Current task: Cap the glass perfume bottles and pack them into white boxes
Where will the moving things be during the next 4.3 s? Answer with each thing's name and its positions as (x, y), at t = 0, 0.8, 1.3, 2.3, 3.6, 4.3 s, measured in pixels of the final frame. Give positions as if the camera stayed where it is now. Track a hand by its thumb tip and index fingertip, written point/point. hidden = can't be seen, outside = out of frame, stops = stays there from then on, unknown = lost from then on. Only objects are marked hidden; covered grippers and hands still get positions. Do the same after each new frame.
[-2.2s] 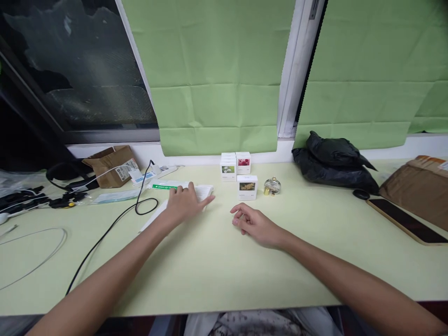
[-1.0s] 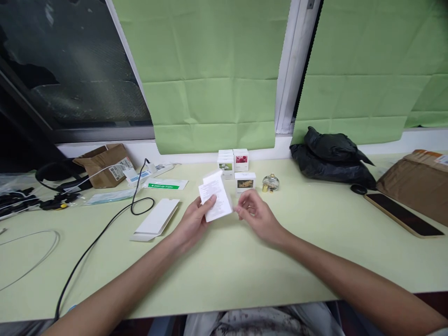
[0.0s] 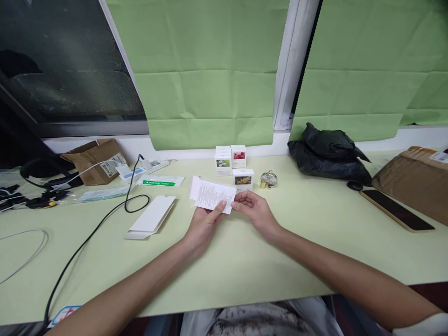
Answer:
white perfume box with yellow flower picture: (213, 195) (216, 192) (222, 196) (225, 215) (220, 211) (191, 184)
left hand: (226, 200)/(222, 189) (219, 194)/(220, 189) (219, 194)/(222, 195) (221, 201)/(221, 204) (220, 202)/(216, 196) (195, 176)/(183, 172)
right hand: (233, 204)/(236, 200) (239, 199)/(231, 195) (238, 200)/(242, 190) (233, 204)/(229, 202) (232, 205)/(232, 204) (237, 203)/(236, 196)

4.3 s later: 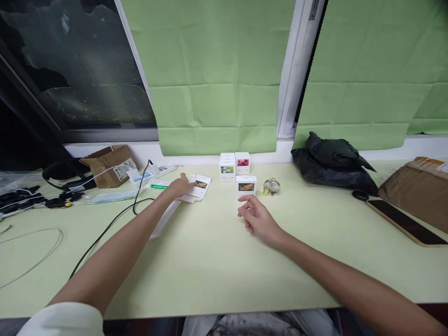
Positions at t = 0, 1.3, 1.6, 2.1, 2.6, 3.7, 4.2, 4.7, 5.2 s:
white perfume box with yellow flower picture: (246, 187) (244, 197) (241, 203) (238, 209) (235, 210) (235, 211) (236, 205) (238, 203) (243, 204)
left hand: (201, 181)/(189, 177) (241, 200)/(238, 198) (235, 212)/(232, 210) (238, 220)/(239, 203) (244, 225)/(240, 201) (240, 225)/(239, 201) (246, 220)/(233, 197) (242, 214)/(242, 199) (237, 213)/(243, 198)
right hand: (241, 208)/(240, 202) (252, 195)/(250, 185) (248, 207)/(244, 200) (250, 210)/(245, 204) (256, 208)/(242, 204) (251, 209)/(246, 211) (247, 212)/(250, 210) (251, 210)/(246, 215) (259, 203)/(251, 209)

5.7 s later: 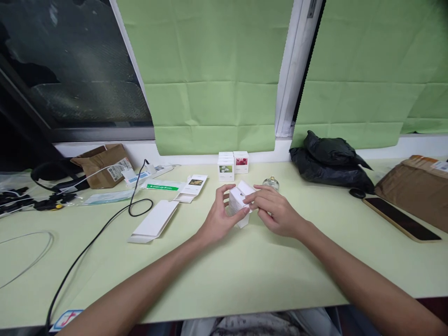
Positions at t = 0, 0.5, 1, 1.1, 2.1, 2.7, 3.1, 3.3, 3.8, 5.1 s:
white perfume box with yellow flower picture: (240, 203) (239, 203) (242, 207) (242, 210) (242, 211) (237, 208) (227, 198) (212, 197) stops
white cardboard inner sleeve: hidden hidden hidden hidden (252, 206) (256, 200) (264, 191) (259, 198) (242, 204) (243, 204)
round glass perfume bottle: hidden hidden hidden hidden hidden hidden hidden hidden (263, 196) (269, 212)
gold bottle cap: hidden hidden hidden hidden hidden (266, 194) (283, 184) (277, 188) (278, 182) (288, 195)
left hand: (248, 208)/(236, 187) (249, 211)/(234, 186) (247, 223)/(241, 187) (246, 224)/(245, 188) (247, 226)/(242, 191) (244, 222)/(241, 192) (231, 208)/(228, 184) (233, 205)/(226, 180) (241, 219)/(239, 194) (248, 228)/(252, 208)
right hand: (262, 207)/(251, 213) (250, 203)/(242, 194) (252, 209)/(245, 208) (252, 212)/(250, 213) (250, 211)/(254, 212) (254, 206)/(260, 204) (270, 192)/(275, 192) (267, 196)/(271, 197) (271, 190)/(267, 187) (287, 201)/(284, 203)

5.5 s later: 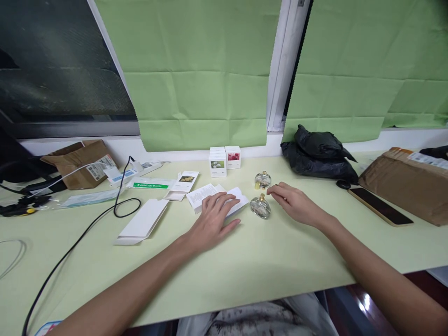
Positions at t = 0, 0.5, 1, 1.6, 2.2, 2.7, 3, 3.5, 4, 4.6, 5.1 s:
round glass perfume bottle: (260, 207) (273, 198) (293, 186) (294, 184) (294, 185) (294, 185) (293, 185) (293, 184) (294, 188) (291, 189) (288, 189)
left hand: (237, 220)/(241, 203) (233, 215)/(236, 201) (233, 215)/(235, 200) (232, 214)/(235, 200) (232, 214)/(235, 200) (231, 214)/(235, 199) (232, 215)/(234, 197) (229, 211)/(232, 196) (226, 208)/(230, 195) stops
right hand: (276, 195)/(268, 196) (274, 197)/(278, 196) (303, 177)/(304, 178) (282, 195)/(286, 190) (299, 173)/(298, 174) (293, 196)/(293, 199) (290, 196)/(295, 195) (292, 187)/(302, 177) (295, 187)/(296, 184) (289, 198)/(291, 184) (289, 198)/(289, 182)

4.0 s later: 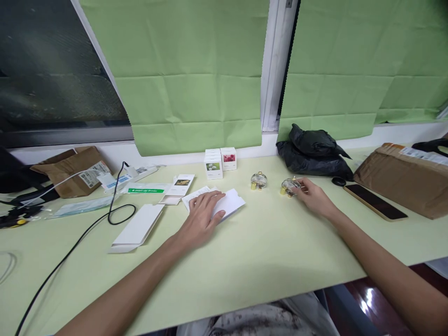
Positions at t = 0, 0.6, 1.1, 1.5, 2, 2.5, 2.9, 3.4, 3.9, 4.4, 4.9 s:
white cardboard inner sleeve: (229, 203) (229, 204) (228, 204) (229, 207) (230, 216) (227, 202) (232, 208) (227, 206) (179, 217) (144, 224) (154, 230)
left hand: (222, 210)/(226, 197) (222, 209)/(226, 196) (221, 209)/(226, 195) (227, 215)/(228, 200) (233, 224)/(234, 207) (220, 203)/(224, 194) (230, 213)/(237, 206) (223, 203)/(225, 204) unknown
right hand: (290, 186)/(292, 183) (285, 197)/(287, 183) (286, 197)/(285, 181) (283, 190)/(295, 175) (247, 211)/(249, 210) (240, 199)/(237, 196) (248, 195)/(247, 192) (239, 202)/(236, 194) (240, 200)/(238, 200) (238, 206)/(236, 208) (238, 209)/(234, 210)

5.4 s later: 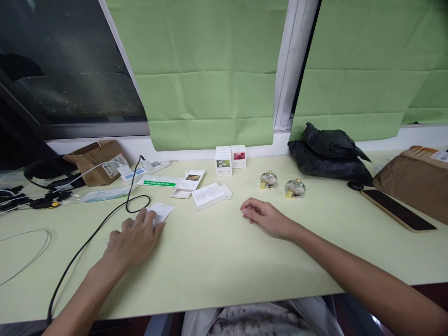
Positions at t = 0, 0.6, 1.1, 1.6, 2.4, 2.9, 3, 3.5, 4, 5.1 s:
white perfume box with yellow flower picture: (210, 196) (218, 191) (226, 193) (229, 194) (229, 195) (231, 196) (232, 195) (235, 187) (236, 185) (188, 171)
white cardboard inner sleeve: (155, 215) (134, 221) stops
left hand: (163, 221)/(156, 218) (224, 191)/(220, 184) (223, 188)/(228, 187) (227, 197)/(231, 190) (226, 191)/(230, 189) (223, 190)/(238, 200) (228, 195)/(241, 200) (234, 202)/(226, 187) (229, 196)/(234, 187) (187, 164)/(180, 166)
right hand: (245, 211)/(243, 214) (247, 207)/(245, 207) (246, 204)/(250, 189) (252, 198)/(250, 192) (250, 204)/(253, 195) (248, 204)/(246, 201) (249, 202)/(249, 202) (246, 204)/(251, 204) (249, 203)/(251, 204) (249, 197)/(246, 199)

